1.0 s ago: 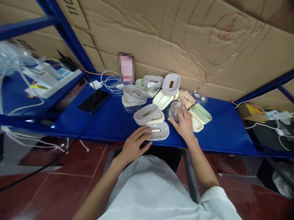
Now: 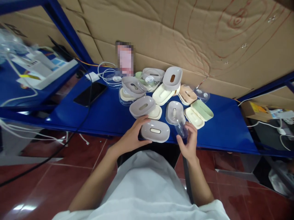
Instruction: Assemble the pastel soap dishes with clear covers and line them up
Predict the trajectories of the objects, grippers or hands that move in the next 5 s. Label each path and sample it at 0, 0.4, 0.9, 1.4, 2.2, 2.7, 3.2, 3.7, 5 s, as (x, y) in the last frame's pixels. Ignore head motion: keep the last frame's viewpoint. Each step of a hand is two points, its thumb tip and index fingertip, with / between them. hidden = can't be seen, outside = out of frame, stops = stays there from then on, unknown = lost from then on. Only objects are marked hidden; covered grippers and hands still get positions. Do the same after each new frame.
gray slotted soap tray: (155, 130) (154, 132) (155, 133) (158, 133) (228, 127) (231, 129) stops
clear soap dish cover: (182, 130) (154, 130) (155, 131) (157, 131) (229, 126) (232, 127) stops
gray slotted soap tray: (142, 106) (142, 106) (142, 106) (142, 106) (138, 109) (140, 110) (150, 120) (149, 122) (144, 124)
cream soap dish base: (155, 113) (155, 113) (155, 113) (155, 113) (155, 113) (152, 117) (150, 129) (150, 131) hidden
clear soap dish cover: (150, 81) (150, 81) (150, 81) (150, 81) (150, 81) (150, 81) (150, 81) (150, 81) (146, 122)
left hand: (151, 141)/(150, 121) (152, 142)/(152, 120) (151, 143)/(153, 123) (152, 144)/(153, 124) (136, 121)/(133, 113) (132, 122)/(132, 115) (144, 130)/(144, 124) (144, 129)/(144, 126) (144, 132)/(143, 118)
right hand: (177, 135)/(183, 125) (158, 144)/(153, 132) (157, 145)/(155, 133) (160, 147)/(158, 135) (220, 127)/(236, 124) (154, 132)/(152, 130) (157, 132)/(153, 124) (159, 94)/(149, 82) (145, 132)/(145, 117)

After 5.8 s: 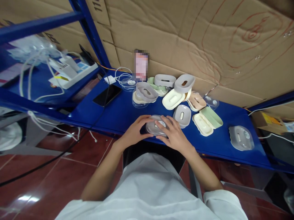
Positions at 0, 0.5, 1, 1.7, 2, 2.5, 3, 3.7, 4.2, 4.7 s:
gray slotted soap tray: (156, 125) (156, 125) (160, 127) (223, 110) (225, 112) stops
clear soap dish cover: (158, 124) (158, 124) (161, 126) (224, 108) (225, 110) (226, 113) stops
gray slotted soap tray: (182, 116) (182, 116) (182, 116) (182, 116) (183, 115) (164, 123) (176, 117) (179, 117) (186, 118) (185, 118)
cream soap dish base: hidden hidden hidden hidden hidden (165, 131) (167, 123) (164, 125) stops
left hand: (153, 135)/(153, 120) (153, 134)/(153, 121) (153, 135)/(154, 120) (164, 134)/(168, 128) (185, 136)/(185, 124) (159, 135)/(164, 130) (159, 130)/(162, 125) (154, 131)/(155, 130) (158, 132)/(161, 125) (158, 132)/(162, 124)
right hand: (157, 136)/(155, 122) (157, 136)/(154, 123) (162, 139)/(161, 127) (220, 111)/(229, 107) (220, 112)/(228, 110) (188, 116)/(186, 109) (177, 124)/(175, 120) (180, 124)/(178, 120) (187, 127)/(186, 119) (217, 123)/(216, 121)

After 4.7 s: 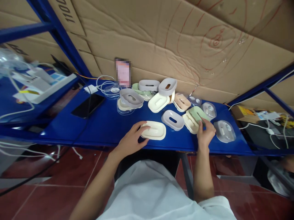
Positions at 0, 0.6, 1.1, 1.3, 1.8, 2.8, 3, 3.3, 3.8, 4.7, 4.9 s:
gray slotted soap tray: (173, 120) (173, 120) (173, 120) (173, 120) (173, 120) (173, 120) (173, 120) (173, 120) (173, 120) (154, 127) (153, 125)
cream soap dish base: (153, 130) (154, 137) hidden hidden hidden hidden hidden hidden hidden hidden hidden
green slotted soap tray: (199, 116) (154, 128) (154, 128) (153, 128) (153, 128) (151, 129) (152, 130) (159, 132) (216, 141) (217, 130) (217, 130)
clear soap dish cover: (182, 100) (182, 100) (183, 101) (182, 101) (158, 135) (152, 128) (153, 128) (161, 131) (216, 140) (217, 129) (217, 129)
cream soap dish base: (188, 125) (188, 125) (188, 125) (188, 125) (188, 125) (188, 125) (188, 125) (188, 125) (188, 125) (188, 122) (180, 124)
left hand: (147, 138)/(150, 128) (149, 139)/(152, 132) (150, 138)/(152, 132) (149, 138)/(152, 132) (148, 138)/(143, 116) (148, 139)/(149, 125) (149, 140)/(149, 125) (144, 136)/(143, 118) (145, 132)/(145, 120) (148, 136)/(151, 129) (147, 134)/(149, 127)
right hand: (201, 121)/(201, 119) (160, 140)/(155, 137) (178, 101)/(182, 93) (179, 97)/(180, 94) (165, 147)/(162, 137) (157, 141)/(149, 134) (155, 141)/(152, 128) (163, 144)/(166, 130) (212, 148)/(223, 141) (185, 128)/(187, 122) (179, 134)/(176, 128)

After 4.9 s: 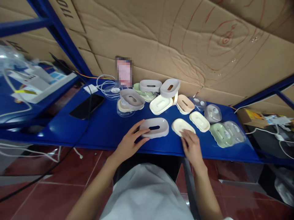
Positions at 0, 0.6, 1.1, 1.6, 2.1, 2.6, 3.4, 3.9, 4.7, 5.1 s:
gray slotted soap tray: (154, 128) (156, 128) (157, 128) (154, 129) (154, 129) (156, 128) (155, 132) (155, 131) (156, 130) (185, 121)
cream soap dish base: (183, 128) (156, 136) (151, 139) (152, 138) (153, 140) (153, 138) (155, 142) hidden hidden hidden
clear soap dish cover: (125, 112) (125, 112) (125, 112) (125, 112) (125, 112) (125, 112) (144, 125) (155, 129) (157, 128) (187, 120)
left hand: (147, 138)/(149, 131) (148, 140)/(152, 133) (150, 142)/(149, 125) (148, 138)/(149, 128) (149, 139)/(149, 128) (135, 115)/(120, 100) (142, 135)/(145, 122) (153, 142)/(154, 123) (153, 141)/(152, 119) (151, 138)/(152, 119)
right hand: (182, 138)/(179, 132) (159, 146)/(169, 120) (159, 140)/(160, 129) (159, 142)/(157, 129) (159, 140)/(158, 128) (159, 140)/(156, 131) (158, 143)/(166, 123) (159, 142)/(163, 130) (159, 141)/(161, 125) (186, 131)/(196, 118)

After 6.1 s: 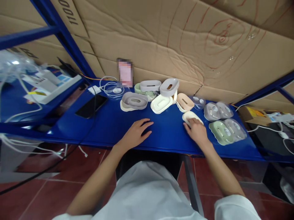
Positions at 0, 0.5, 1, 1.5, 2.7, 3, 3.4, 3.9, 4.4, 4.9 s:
cream soap dish base: (192, 119) (168, 122) (165, 114) (164, 116) (164, 119) hidden hidden hidden hidden hidden
peach slotted soap tray: (185, 102) (184, 103) (167, 114) (164, 115) (164, 117) (164, 116) (164, 117) (165, 114) stops
clear soap dish cover: (201, 103) (201, 103) (201, 103) (201, 103) (192, 108) (166, 118) (165, 119) (166, 116) stops
left hand: (150, 131)/(154, 124) (163, 132)/(165, 128) (159, 126)/(164, 120) (159, 126)/(161, 124) (157, 125)/(163, 117) (159, 126)/(164, 114) (159, 126)/(163, 117) (159, 123)/(165, 118) stops
right hand: (184, 124)/(185, 121) (183, 104)/(183, 102) (170, 123)/(167, 121) (165, 127)/(162, 124) (186, 113)/(187, 107) (173, 127)/(171, 125) (164, 132)/(161, 115) (164, 129)/(166, 111) stops

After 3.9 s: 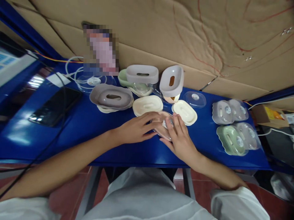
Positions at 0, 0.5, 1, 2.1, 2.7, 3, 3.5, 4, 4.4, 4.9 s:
peach slotted soap tray: (164, 125) (165, 125) (165, 125) (212, 99) (207, 103) stops
clear soap dish cover: (165, 124) (166, 124) (166, 124) (213, 98) (209, 101) stops
cream soap dish base: (185, 112) (185, 112) (185, 112) (185, 112) (174, 116) (173, 119) (174, 121) (164, 129) (167, 137) (169, 137)
cream soap dish base: (148, 106) (148, 106) (148, 106) (148, 104) (149, 116) (141, 108) stops
gray slotted soap tray: (172, 81) (172, 81) (172, 81) (172, 81) (172, 81) (172, 81) (182, 81) (186, 121) (166, 126) (168, 126)
left hand: (156, 132)/(164, 126) (156, 130)/(162, 125) (157, 131)/(162, 126) (152, 122)/(156, 116) (151, 125)/(153, 124) (148, 121)/(155, 116) (157, 137)/(168, 129) (155, 133)/(168, 134) (156, 134)/(162, 131) (156, 135)/(164, 134)
right hand: (162, 138)/(166, 118) (161, 138)/(164, 116) (163, 139)/(164, 117) (203, 104)/(215, 93) (173, 125)/(173, 120) (177, 119)/(171, 112) (177, 101)/(175, 93) (196, 132)/(193, 129) (171, 129)/(176, 135) (172, 127)/(170, 123)

